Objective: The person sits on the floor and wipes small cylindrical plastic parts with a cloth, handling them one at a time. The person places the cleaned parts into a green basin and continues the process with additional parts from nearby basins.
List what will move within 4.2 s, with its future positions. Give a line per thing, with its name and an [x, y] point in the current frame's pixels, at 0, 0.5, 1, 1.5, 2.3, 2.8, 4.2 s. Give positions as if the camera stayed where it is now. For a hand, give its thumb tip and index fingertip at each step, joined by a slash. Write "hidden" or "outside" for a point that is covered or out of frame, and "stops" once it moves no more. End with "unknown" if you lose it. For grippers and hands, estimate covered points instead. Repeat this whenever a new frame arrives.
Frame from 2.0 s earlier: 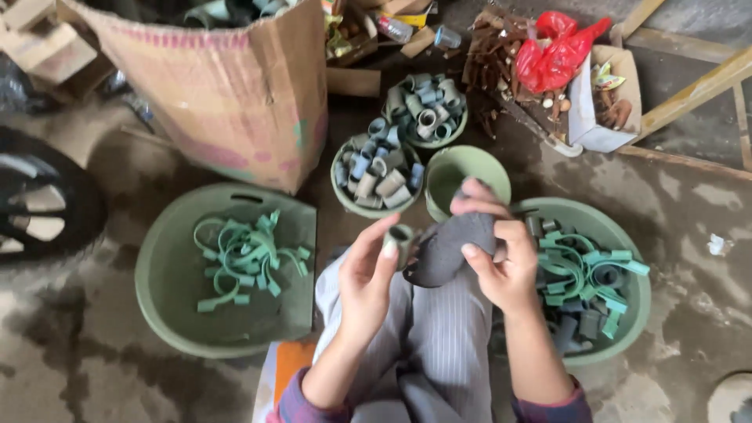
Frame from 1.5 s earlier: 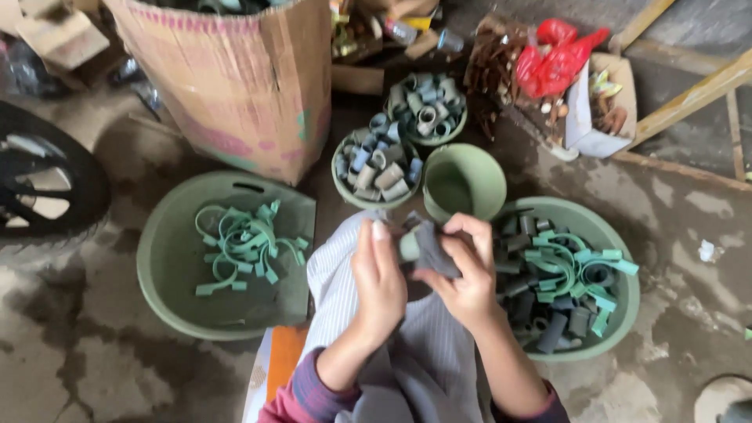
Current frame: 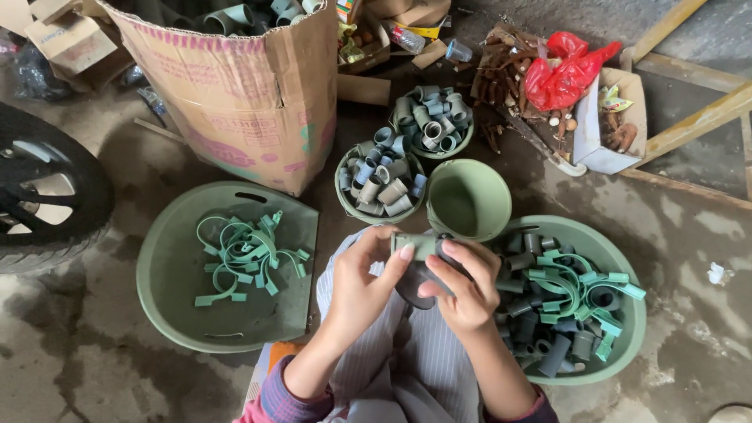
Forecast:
small green plastic cylinder: [415, 247] [409, 253] [421, 256] [384, 242] [403, 245] [399, 251] [394, 248]
dark grey cloth: [424, 278] [424, 283] [453, 279] [416, 274] [413, 266] [408, 270] [433, 273]
left hand: [408, 249]/[403, 234] [415, 262]/[408, 240] [413, 260]/[411, 236] [372, 215]/[393, 225] [392, 217]/[408, 228] [385, 223]/[399, 233] [338, 225]/[403, 228]
right hand: [414, 288]/[428, 260] [405, 281]/[413, 234] [467, 255]/[465, 207] [400, 273]/[417, 250] [399, 272]/[393, 264] [396, 289]/[393, 283] [425, 264]/[434, 250]

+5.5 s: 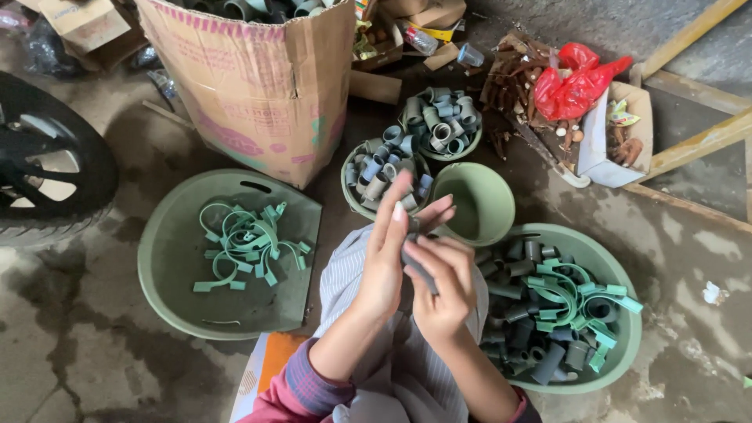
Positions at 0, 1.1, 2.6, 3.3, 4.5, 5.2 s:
small green plastic cylinder: [411, 231] [409, 246] [426, 256] [412, 249] [405, 257] [401, 252]
dark grey cloth: [419, 268] [429, 267] [445, 278] [435, 272] [423, 274] [423, 281]
left hand: [399, 212]/[407, 177] [361, 212]/[423, 223] [380, 226]/[438, 245] [364, 233]/[428, 232] [379, 226]/[414, 246] [382, 218]/[414, 245]
right hand: [405, 261]/[408, 244] [417, 259]/[421, 247] [438, 265]/[443, 256] [423, 256]/[422, 245] [396, 283]/[405, 278] [401, 274]/[400, 265]

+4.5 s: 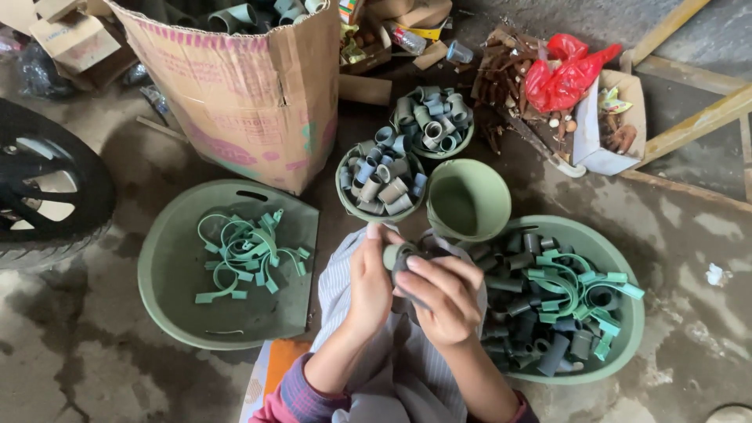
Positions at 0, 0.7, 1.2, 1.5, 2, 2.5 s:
small green plastic cylinder: [398, 256] [395, 252] [395, 242] [391, 229] [400, 257] [382, 245]
dark grey cloth: [416, 273] [416, 279] [407, 286] [406, 292] [419, 261] [407, 249]
left hand: [371, 226]/[407, 244] [374, 218]/[407, 244] [372, 213]/[391, 221] [365, 219]/[399, 198] [367, 235]/[390, 243] [349, 214]/[378, 236]
right hand: [389, 282]/[398, 278] [393, 273]/[391, 264] [402, 268]/[398, 259] [410, 273]/[405, 265] [412, 260]/[415, 237] [385, 268]/[375, 259]

